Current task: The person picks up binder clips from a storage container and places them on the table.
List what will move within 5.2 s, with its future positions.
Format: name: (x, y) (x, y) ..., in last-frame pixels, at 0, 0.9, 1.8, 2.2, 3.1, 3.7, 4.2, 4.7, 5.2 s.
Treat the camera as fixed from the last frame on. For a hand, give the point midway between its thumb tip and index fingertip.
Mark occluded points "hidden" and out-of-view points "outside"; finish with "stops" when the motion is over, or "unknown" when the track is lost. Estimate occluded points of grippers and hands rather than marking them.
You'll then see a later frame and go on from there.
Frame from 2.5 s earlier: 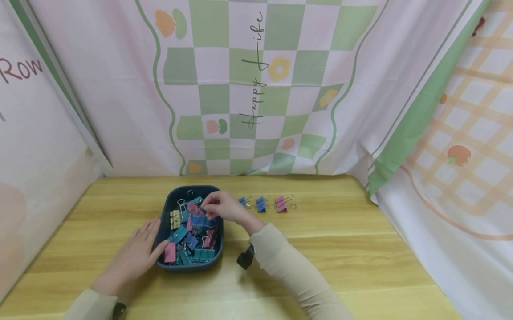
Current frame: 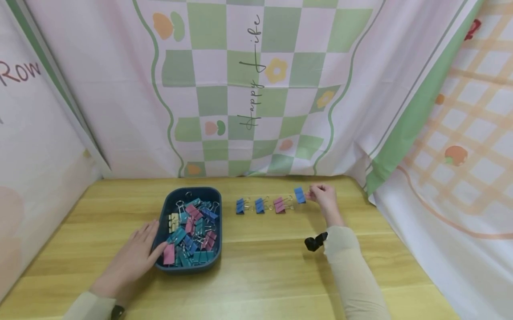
right hand: (320, 188) (320, 197) (307, 179) (275, 174) (222, 196) (203, 213) (200, 217) (198, 218) (199, 222)

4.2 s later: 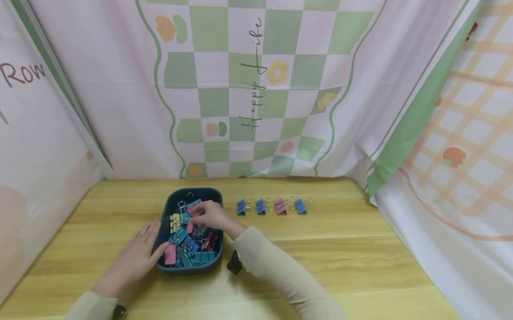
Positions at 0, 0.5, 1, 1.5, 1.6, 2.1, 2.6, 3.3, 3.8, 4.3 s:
pink binder clip: (190, 228) (190, 228) (189, 228) (193, 220) (195, 219) (210, 202) (235, 186) (271, 180) (295, 178) (314, 186)
right hand: (201, 217) (199, 219) (200, 222) (210, 215) (213, 211) (231, 196) (257, 182) (294, 175) (317, 176) (337, 186)

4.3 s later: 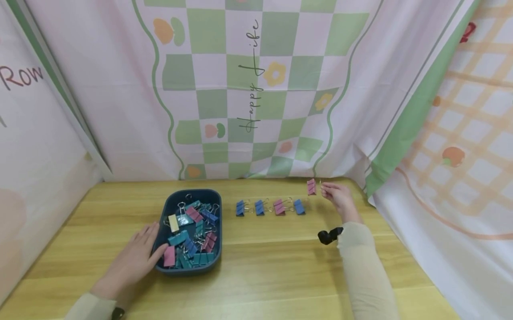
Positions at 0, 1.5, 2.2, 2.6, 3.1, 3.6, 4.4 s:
pink binder clip: (312, 187) (318, 205) stops
right hand: (335, 186) (341, 204) (334, 174) (309, 166) (272, 171) (231, 198) (204, 231)

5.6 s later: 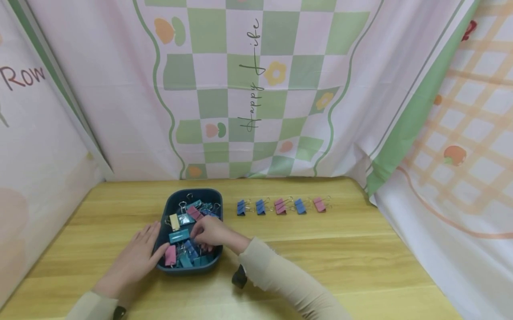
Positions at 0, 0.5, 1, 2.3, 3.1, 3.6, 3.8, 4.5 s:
blue binder clip: (191, 248) (188, 236) (195, 225) (240, 222) stops
right hand: (204, 239) (208, 226) (215, 216) (259, 214) (260, 214) (260, 211) (259, 206) (226, 214)

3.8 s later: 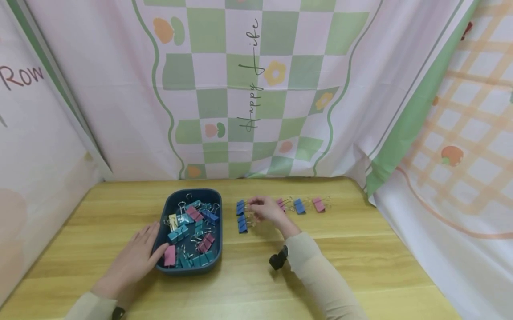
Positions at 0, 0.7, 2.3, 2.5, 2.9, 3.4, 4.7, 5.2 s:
pink binder clip: (205, 243) (205, 243) (204, 243) (201, 242) (201, 238) (206, 225) (245, 210) (259, 215)
right hand: (258, 206) (225, 214) (207, 230) (209, 232) (209, 228) (216, 212) (260, 201) (274, 206)

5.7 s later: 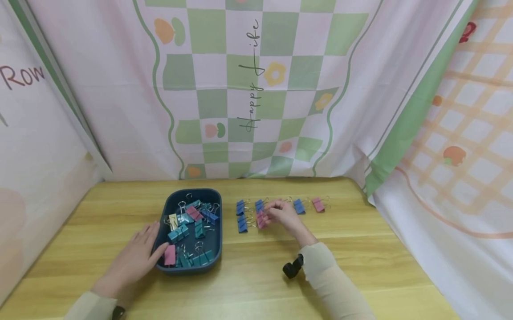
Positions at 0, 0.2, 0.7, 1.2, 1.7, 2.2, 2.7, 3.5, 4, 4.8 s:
right hand: (277, 211) (277, 212) (279, 215) (280, 213) (273, 205) (248, 204) (225, 220) (207, 237) (205, 244) (207, 247)

